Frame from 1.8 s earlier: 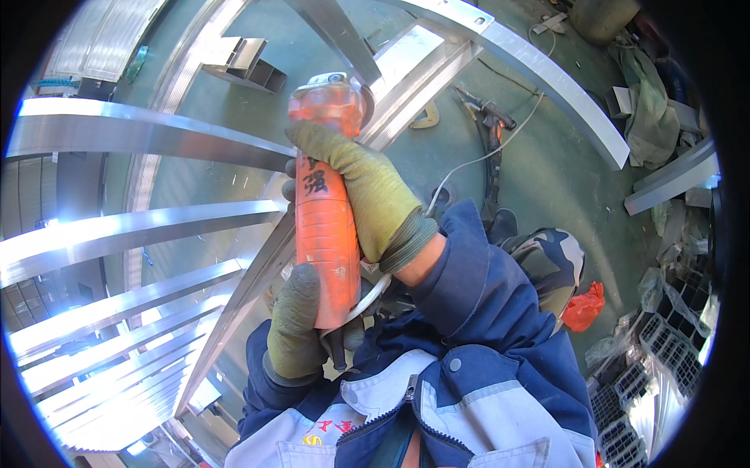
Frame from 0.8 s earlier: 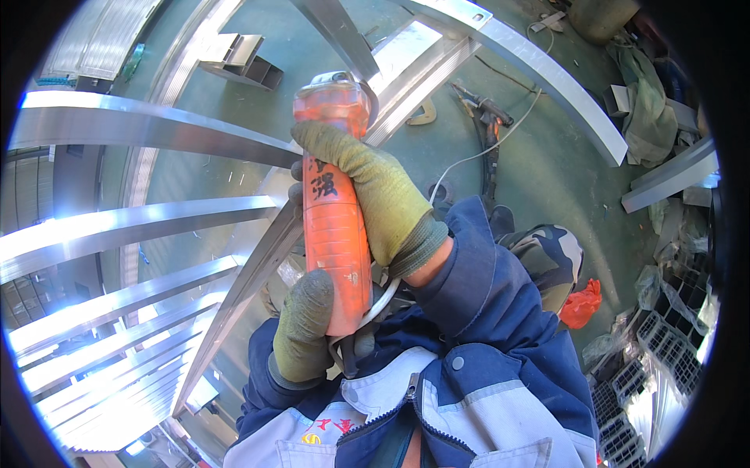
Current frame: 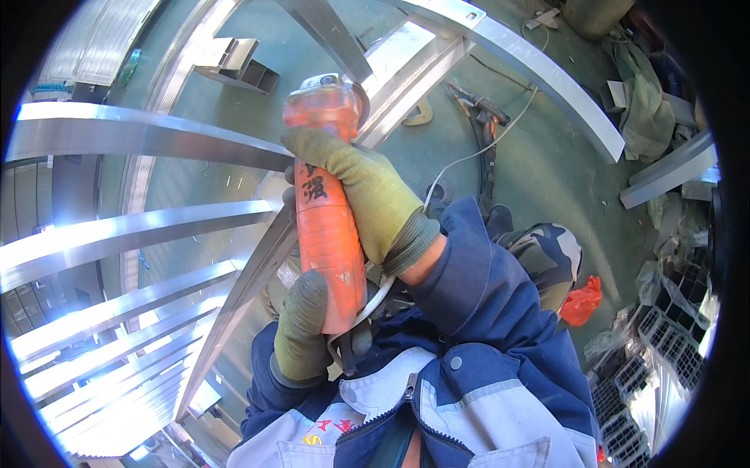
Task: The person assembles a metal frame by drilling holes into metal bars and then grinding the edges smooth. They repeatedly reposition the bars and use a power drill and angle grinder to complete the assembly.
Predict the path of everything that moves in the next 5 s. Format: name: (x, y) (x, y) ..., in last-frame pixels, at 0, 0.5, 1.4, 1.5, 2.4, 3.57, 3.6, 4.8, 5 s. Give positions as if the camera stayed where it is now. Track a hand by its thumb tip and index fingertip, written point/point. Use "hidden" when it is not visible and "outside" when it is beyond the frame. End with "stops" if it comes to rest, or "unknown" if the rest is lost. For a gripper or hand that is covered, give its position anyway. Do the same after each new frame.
orange angle grinder: (326, 204) (322, 201) (409, 247) (413, 252) (293, 420) (587, 352) (592, 350) (607, 193) (604, 186)
left hand: (293, 281)/(345, 265) (290, 272)/(337, 244) (399, 339)/(421, 295) (417, 343)/(421, 271) (500, 324)/(502, 258) (548, 310)/(556, 265) (550, 308)/(558, 264) (375, 134)/(348, 97) (359, 119)/(311, 83)
right hand: (298, 139)/(293, 151) (293, 131)/(292, 153) (425, 188)/(410, 186) (464, 181)/(446, 176) (632, 235)/(608, 206) (645, 258)/(623, 243) (646, 258)/(624, 243) (584, 190)/(593, 195) (578, 182)/(587, 187)

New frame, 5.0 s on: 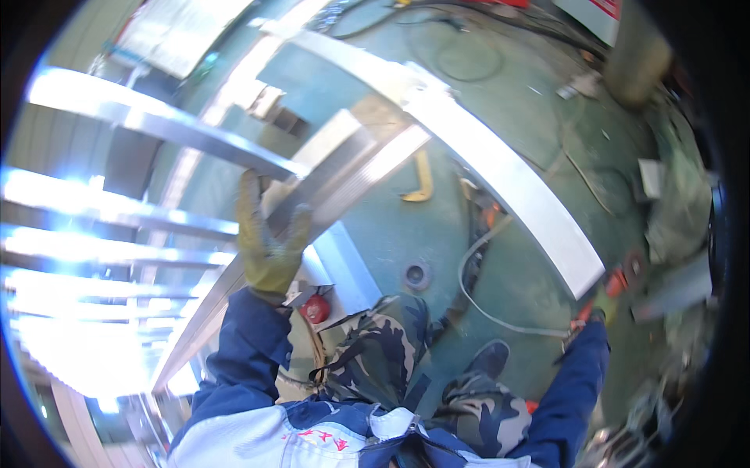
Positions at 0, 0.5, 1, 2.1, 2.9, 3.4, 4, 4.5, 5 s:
orange angle grinder: (609, 289) (628, 267) (560, 292) stops
square aluminium bar: (158, 121) (154, 133) (220, 119) (253, 110) (260, 118) (254, 119) (268, 127) (226, 122) (223, 124)
left hand: (295, 210)/(251, 177) (273, 185)/(278, 174) (293, 181)/(298, 171) (300, 178)/(301, 163) (289, 173)/(301, 162) (310, 187)/(304, 161) (320, 186)/(315, 165) (292, 187)/(292, 172) (291, 176)/(293, 159)
right hand: (590, 277)/(601, 283) (603, 266)/(611, 272) (638, 263)/(634, 254) (262, 99)/(265, 105) (452, 49)/(408, 23) (343, 19)/(310, 41) (252, 76)/(245, 83) (313, 97)/(336, 93) (327, 101)/(357, 99)

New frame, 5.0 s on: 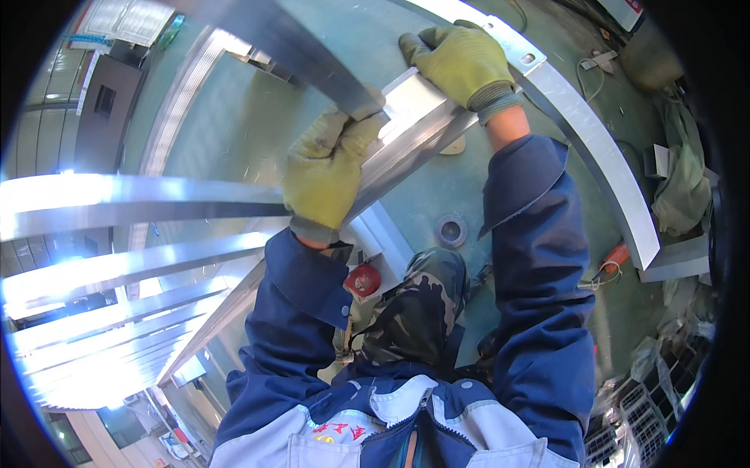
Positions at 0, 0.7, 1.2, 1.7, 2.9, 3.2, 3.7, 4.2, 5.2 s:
square aluminium bar: (287, 44) (291, 33) (253, 24) (232, 36) (331, 40) (359, 40) (359, 40) (367, 11) (369, 57)
left hand: (373, 122)/(374, 102) (377, 47)/(393, 70) (264, 81)/(325, 35) (219, 93)/(273, 39) (303, 28)/(347, 4) (227, 57)/(288, 9) (230, 49)/(289, 3) (298, 45)/(320, 15) (216, 58)/outside
right hand: (402, 39)/(425, 43) (407, 36)/(429, 42) (405, 31)/(424, 41) (395, 31)/(418, 40) (408, 33)/(426, 46) (414, 33)/(430, 44) (419, 30)/(432, 46) (421, 33)/(431, 51) (427, 29)/(437, 43)

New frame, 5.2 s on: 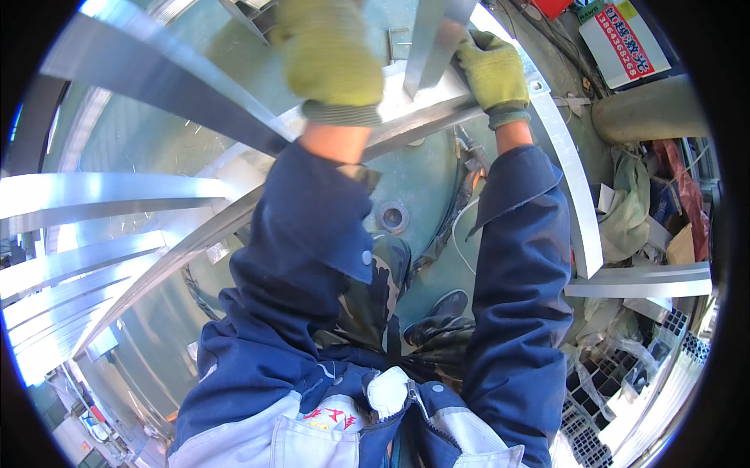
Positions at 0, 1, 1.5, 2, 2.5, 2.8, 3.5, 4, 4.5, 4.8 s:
square aluminium bar: (436, 33) (436, 33) (436, 33) (475, 2) outside outside outside outside outside (461, 4)
left hand: outside outside (343, 41)/(340, 4) (419, 118)/(384, 73) (428, 119)/(390, 79) (432, 115)/(391, 85) (429, 109)/(392, 78) (414, 105)/(400, 75) (413, 111)/(392, 75) (419, 115)/(390, 72)
right hand: (451, 29)/(448, 43) (456, 37)/(461, 41) (448, 30)/(454, 40) (475, 3)/outside (485, 8)/(412, 12) (488, 11)/(410, 12) (488, 8)/(417, 6) (486, 10)/(423, 5) (486, 17)/(435, 0) (468, 3)/outside

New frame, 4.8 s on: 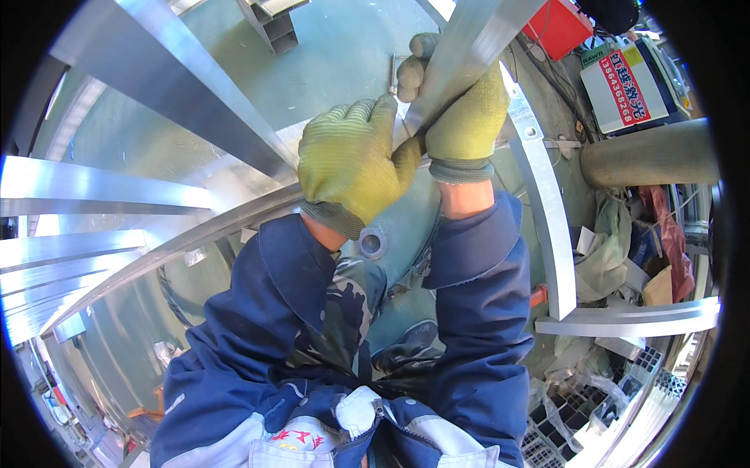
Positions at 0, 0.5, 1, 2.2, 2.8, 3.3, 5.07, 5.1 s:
square aluminium bar: (471, 47) (454, 48) (451, 51) (485, 34) (471, 42) (445, 43) (460, 43) (462, 44)
left hand: (412, 147)/(390, 102) (401, 154)/(391, 83) (404, 152)/(396, 98) (423, 140)/(408, 111) (418, 138)/(407, 127) (411, 128)/(402, 115) (412, 150)/(407, 110) (412, 151)/(407, 110)
right hand: (477, 43)/(428, 29) (486, 39)/(438, 19) (468, 29)/(422, 20) (412, 69)/(399, 51) (410, 46)/(396, 69) (399, 28)/(385, 61) (418, 76)/(394, 73) (426, 75)/(398, 65)

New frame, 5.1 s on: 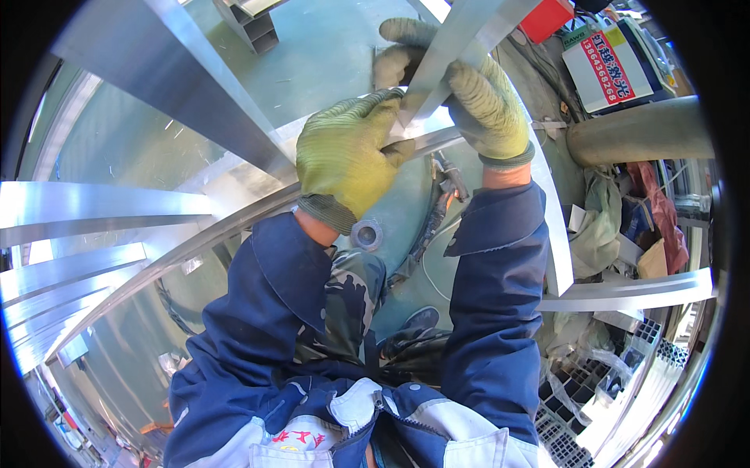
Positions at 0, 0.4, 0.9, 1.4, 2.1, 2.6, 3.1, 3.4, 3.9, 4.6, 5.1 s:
square aluminium bar: (461, 41) (470, 37) (482, 37) (494, 28) stops
left hand: (407, 143)/(401, 103) (402, 146)/(401, 96) (397, 146)/(399, 91) (389, 148)/(387, 98) (389, 141)/(373, 84) (411, 223)/(413, 180) (395, 161)/(392, 115) (401, 233)/(414, 220) (397, 176)/(394, 148) (358, 152)/(369, 114) (301, 149)/(295, 107)
right hand: (424, 70)/(394, 60) (425, 72)/(401, 37) (544, 72)/(456, 25) (537, 86)/(480, 45) (497, 60)/(459, 39) (488, 53)/(458, 43) (476, 56)/(457, 37) (522, 163)/(490, 133) (485, 275)/(476, 270) (501, 279)/(505, 286) (504, 270)/(509, 277)

